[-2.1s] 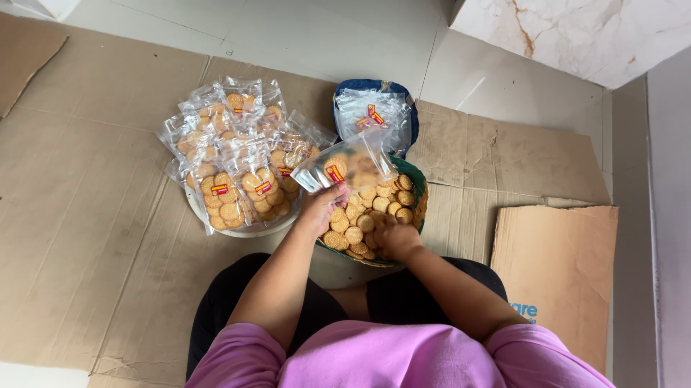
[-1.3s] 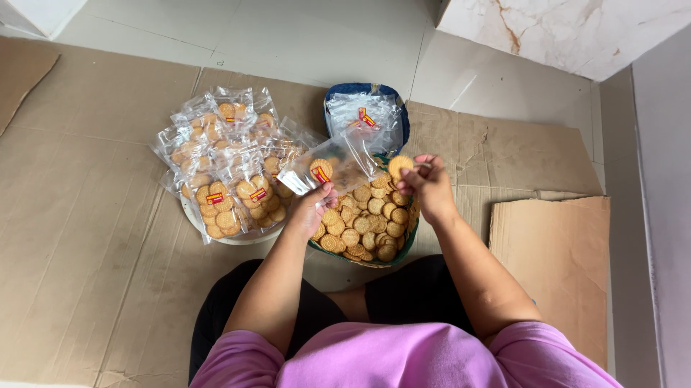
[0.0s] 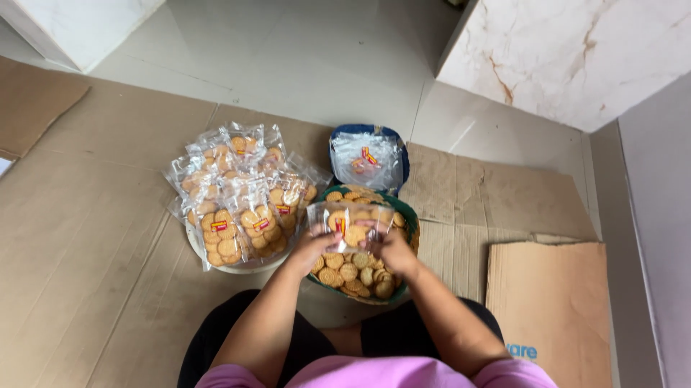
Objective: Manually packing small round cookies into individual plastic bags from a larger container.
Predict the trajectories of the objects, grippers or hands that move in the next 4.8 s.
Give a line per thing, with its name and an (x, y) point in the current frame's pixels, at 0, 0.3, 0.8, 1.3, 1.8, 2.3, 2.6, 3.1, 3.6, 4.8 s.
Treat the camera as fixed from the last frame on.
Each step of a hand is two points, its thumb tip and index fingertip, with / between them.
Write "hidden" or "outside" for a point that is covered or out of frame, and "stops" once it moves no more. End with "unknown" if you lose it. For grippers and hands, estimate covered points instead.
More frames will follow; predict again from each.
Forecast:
clear plastic bag with red and yellow label: (349, 226) (352, 236) (350, 242) (347, 257) (343, 243) (339, 243) (338, 243) (341, 239) (340, 236) (323, 224)
round cookie: (355, 235) (358, 244) (351, 253) (335, 267) (331, 262) (328, 260) (325, 260) (328, 262) (321, 257) (311, 248)
left hand: (340, 233)/(335, 232) (336, 240)/(332, 232) (339, 246)/(334, 242) (337, 255)/(338, 249) (328, 251)/(329, 247) (327, 251)/(329, 247) (326, 254)/(327, 247) (324, 250)/(327, 240) (320, 246)/(325, 236) (308, 235)/(309, 233)
right hand: (361, 247)/(359, 224) (367, 252)/(365, 234) (367, 258)/(360, 245) (368, 276)/(348, 264) (370, 240)/(371, 246) (370, 241)/(371, 246) (369, 241)/(369, 244) (371, 241)/(368, 235) (371, 244)/(371, 243) (353, 290)/(359, 270)

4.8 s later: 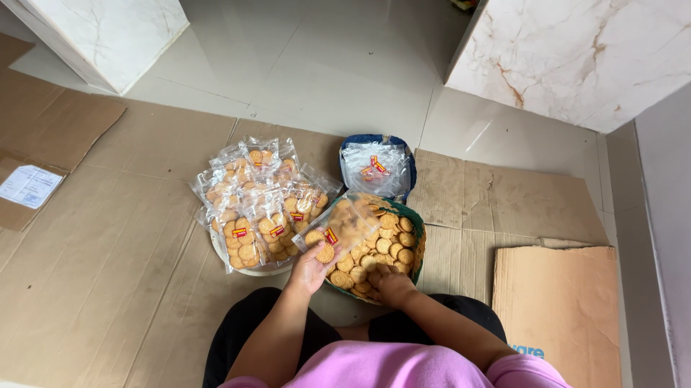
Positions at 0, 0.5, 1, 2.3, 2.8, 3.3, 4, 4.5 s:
clear plastic bag with red and yellow label: (337, 231) (337, 232) (337, 234) (347, 240) (347, 242) (355, 254) (359, 256) (361, 257)
round cookie: (325, 253) (325, 255) (324, 256) (330, 261) (331, 263) (341, 271) (344, 275) (350, 279)
round cookie: hidden hidden hidden (371, 235) (349, 248) (357, 260) stops
left hand: (322, 241)/(323, 239) (322, 239)/(325, 238) (321, 240)/(324, 237) (333, 248)/(331, 242) (336, 250)/(333, 238) (347, 258)/(343, 242) (355, 266)/(348, 256) (360, 270)/(355, 260)
right hand: (367, 296)/(373, 276) (389, 284)/(396, 283) (392, 258)/(391, 253) (384, 231)/(387, 226) (383, 247)/(384, 228) (377, 268)/(372, 253) (360, 271)/(364, 248) (359, 272)/(365, 250)

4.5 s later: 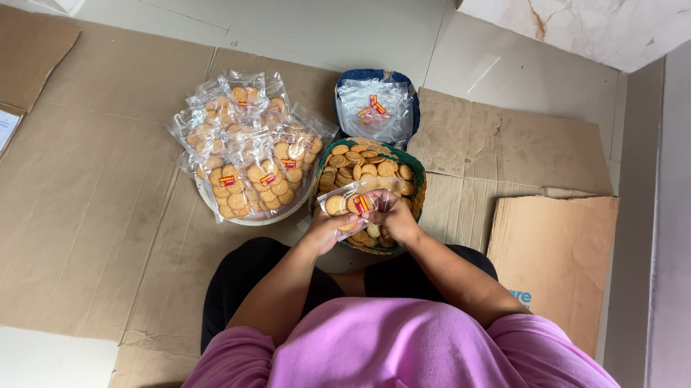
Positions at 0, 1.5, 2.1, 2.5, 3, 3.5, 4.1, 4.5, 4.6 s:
clear plastic bag with red and yellow label: (358, 202) (349, 185) (341, 179) (340, 175) (340, 173) (343, 173) (350, 177) stops
round cookie: (347, 224) (327, 209) (322, 206) (324, 204) (324, 203) (328, 203) (331, 204) stops
round cookie: (357, 204) (329, 185) (322, 182) (322, 180) (320, 179) (323, 178) (329, 181) stops
round cookie: hidden hidden hidden hidden hidden hidden (413, 149) (402, 160) (407, 158)
left hand: (357, 215)/(352, 204) (329, 192)/(333, 198) (320, 188)/(325, 194) (320, 187)/(326, 191) (320, 186)/(326, 189) (325, 185)/(331, 188) (332, 189)/(335, 190) stops
right hand: (357, 217)/(363, 194) (382, 209)/(379, 194) (392, 189)/(394, 159) (365, 243)/(361, 220) (366, 242)/(361, 225) (356, 239)/(354, 230) (419, 154)/(428, 147) (406, 161)/(415, 152) (408, 160)/(417, 151)

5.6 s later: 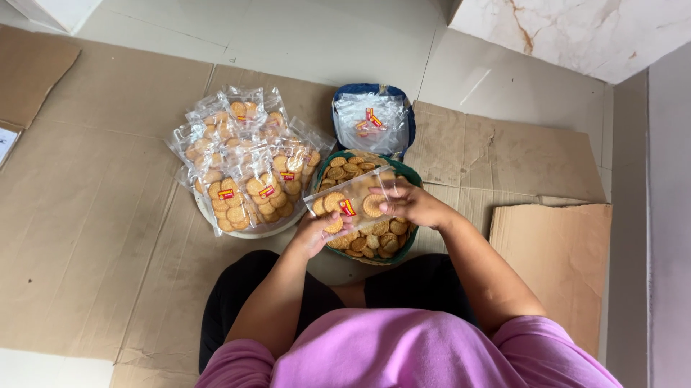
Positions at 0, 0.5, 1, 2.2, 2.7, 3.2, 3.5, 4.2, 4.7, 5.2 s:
clear plastic bag with red and yellow label: (351, 202) (352, 203) (352, 208) (340, 195) (346, 201) (338, 189) (339, 189) (347, 199) (355, 205) (360, 207)
round cookie: (334, 224) (334, 225) (333, 226) (322, 220) (323, 221) (320, 213) (319, 214) (324, 220) hidden hidden
round cookie: (335, 202) (335, 201) (336, 202) (324, 194) (328, 197) (318, 188) (319, 190) (327, 196) hidden hidden
round cookie: (375, 205) (360, 208) (354, 216) (337, 209) (337, 213) (334, 200) (334, 202) (338, 211) (349, 216) (355, 218)
round cookie: hidden hidden hidden hidden hidden hidden hidden (402, 173) (378, 211) (369, 198)
left hand: (337, 212)/(338, 210) (339, 211)/(339, 207) (338, 212)/(335, 206) (328, 204)/(324, 198) (329, 202)/(328, 198) (325, 198)/(320, 193) (324, 199)/(318, 196) (332, 206)/(326, 200) (340, 211)/(336, 201) (349, 213)/(343, 203)
right hand: (379, 204)/(374, 187) (382, 213)/(368, 198) (374, 225)/(360, 206) (385, 204)/(385, 199) (378, 216)/(379, 212) (365, 244)/(364, 218) (377, 243)/(375, 215) (407, 175)/(417, 169) (379, 219)/(379, 205) (374, 208)/(377, 204)

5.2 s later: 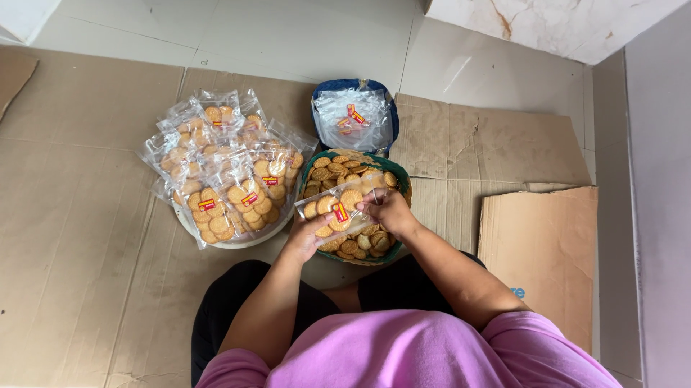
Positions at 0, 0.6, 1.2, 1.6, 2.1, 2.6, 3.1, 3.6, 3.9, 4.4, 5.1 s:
clear plastic bag with red and yellow label: (343, 209) (346, 212) (345, 211) (346, 207) (349, 223) (330, 205) (335, 203) (343, 210) stops
round cookie: (352, 199) (354, 204) (350, 204) (349, 198) (341, 219) (319, 204) (324, 206) (333, 212) stops
round cookie: hidden hidden hidden hidden hidden hidden hidden (372, 160) (360, 173) (358, 204) (357, 213)
left hand: (333, 216)/(327, 206) (335, 219)/(330, 208) (336, 220)/(331, 208) (322, 213)/(332, 204) (342, 226)/(345, 225) (323, 211)/(323, 206) (332, 215)/(330, 209) (342, 223)/(340, 216) stops
right hand: (358, 209)/(361, 205) (364, 210)/(362, 205) (363, 211)/(360, 207) (358, 207)/(362, 198) (349, 214)/(348, 211) (368, 230)/(369, 220) (373, 232)/(370, 225) (376, 161)/(377, 150) (362, 175)/(364, 164) (362, 207)/(347, 200) (364, 206)/(354, 204)

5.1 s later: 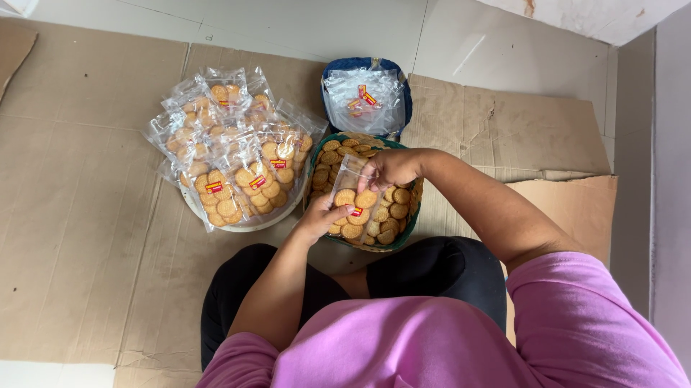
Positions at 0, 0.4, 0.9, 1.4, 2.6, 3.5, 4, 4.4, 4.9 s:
clear plastic bag with red and yellow label: (354, 199) (354, 199) (345, 198) (337, 196) (346, 202) (350, 211) (349, 207) (349, 206) (333, 190)
round cookie: (366, 198) (363, 200) (355, 198) (348, 196) (356, 204) (358, 210) (360, 211) (359, 207) (343, 192)
round cookie: hidden hidden hidden hidden (384, 142) (357, 187) (347, 196) (342, 191) (320, 182)
left hand: (353, 211)/(351, 205) (353, 211)/(352, 203) (349, 202)/(346, 192) (346, 204)/(341, 187) (356, 210)/(352, 184) (355, 217)/(354, 198) (357, 218)/(355, 200) (353, 205)/(352, 195) (330, 185)/(332, 184)
right hand: (373, 191)/(363, 189) (369, 190)/(364, 185) (357, 166)/(349, 156) (394, 198)/(397, 193) (390, 144)/(393, 136) (359, 183)/(357, 175) (352, 193)/(353, 185) (351, 185)/(350, 179) (358, 149)/(360, 141)

